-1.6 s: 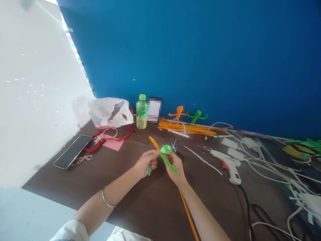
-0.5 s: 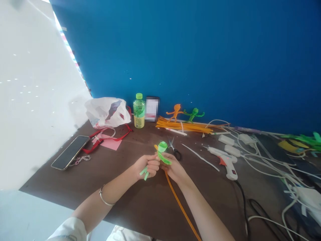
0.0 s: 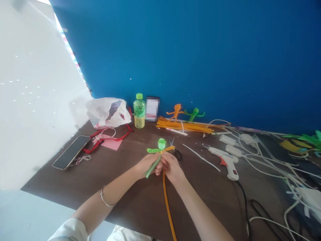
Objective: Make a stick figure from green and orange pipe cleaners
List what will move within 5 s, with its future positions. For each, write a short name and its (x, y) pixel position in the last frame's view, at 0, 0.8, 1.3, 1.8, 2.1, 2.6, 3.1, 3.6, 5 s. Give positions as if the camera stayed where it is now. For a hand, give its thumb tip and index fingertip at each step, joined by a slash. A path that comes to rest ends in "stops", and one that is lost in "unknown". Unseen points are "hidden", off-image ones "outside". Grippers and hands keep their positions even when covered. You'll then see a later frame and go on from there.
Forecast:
long orange pipe cleaner: (167, 201) (182, 208) (174, 197) (171, 196) (172, 196) (174, 197) (175, 197) (174, 198) (168, 199)
left hand: (160, 152)/(161, 162) (155, 151)/(159, 153) (158, 156)/(160, 162) (157, 155)/(159, 160) (157, 155)/(159, 161) (157, 156)/(158, 163) (156, 157)/(159, 157) (157, 159)/(158, 153) (155, 155)/(156, 153)

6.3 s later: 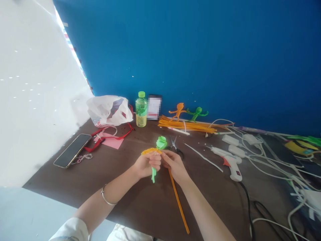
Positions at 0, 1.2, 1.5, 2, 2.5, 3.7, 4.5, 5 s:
green and orange pipe cleaner figure: (159, 151) (160, 148) (160, 149) (162, 147) (161, 146) (164, 149) (164, 146) (160, 146)
long orange pipe cleaner: (177, 196) (169, 192) (171, 195) (159, 191) (158, 195) (163, 192) (161, 189) (161, 190)
left hand: (157, 154)/(154, 154) (160, 153)/(158, 156) (159, 156)/(152, 159) (163, 154)/(163, 156) (158, 150)/(159, 159) (162, 154)/(161, 159) (158, 153)/(159, 156) (160, 151)/(160, 155)
right hand: (162, 153)/(159, 154) (164, 152)/(163, 153) (162, 153)/(159, 157) (167, 151)/(163, 152) (165, 154)/(162, 152) (166, 151)/(166, 157) (165, 152)/(162, 151) (164, 152)/(162, 152)

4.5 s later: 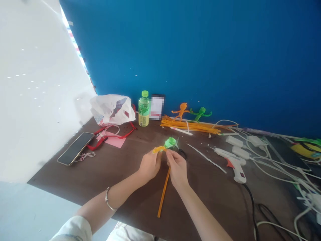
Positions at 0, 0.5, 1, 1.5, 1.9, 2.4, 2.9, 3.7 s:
left hand: (160, 153)/(162, 156) (163, 151)/(163, 155) (160, 157)/(155, 160) (160, 152)/(163, 151) (163, 158)/(166, 152) (161, 149)/(162, 156) (163, 157)/(161, 158) (161, 151)/(163, 151)

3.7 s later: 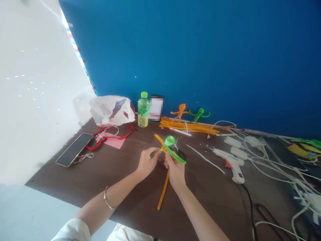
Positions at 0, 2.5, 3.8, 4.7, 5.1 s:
left hand: (161, 152)/(162, 152) (162, 151)/(162, 155) (161, 149)/(162, 153) (162, 151)/(163, 156) (163, 157)/(160, 161)

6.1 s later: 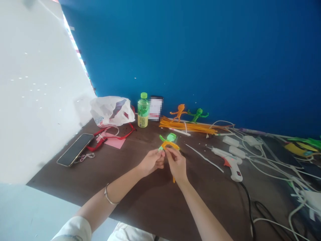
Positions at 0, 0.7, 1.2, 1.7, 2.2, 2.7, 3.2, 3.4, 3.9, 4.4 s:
long orange pipe cleaner: (174, 179) (170, 174) (169, 172) (169, 175) (171, 172) (171, 170) (169, 168) (169, 167) hidden hidden
left hand: (163, 150)/(162, 157) (166, 156)/(163, 151) (163, 154)/(161, 159) (163, 156)/(164, 150) (162, 152)/(163, 155) (161, 150)/(164, 152) (163, 151)/(163, 157) (163, 153)/(163, 155) (167, 156)/(164, 155) (163, 154)/(156, 158)

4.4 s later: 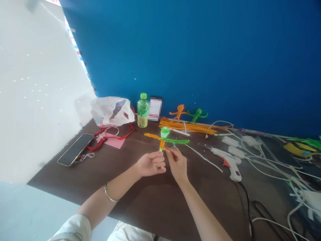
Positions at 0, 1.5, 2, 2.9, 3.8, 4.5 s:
green and orange pipe cleaner figure: (163, 141) (164, 141) (170, 150) (169, 150) (163, 144) (164, 149)
left hand: (162, 154)/(156, 158) (161, 148)/(160, 154) (161, 159)/(152, 162) (157, 149)/(157, 149) (161, 157)/(158, 157) (162, 162)/(154, 164)
right hand: (167, 150)/(164, 150) (165, 151)/(163, 152) (164, 155)/(160, 153) (163, 152)/(161, 153) (165, 152)/(162, 150) (163, 159)/(161, 158)

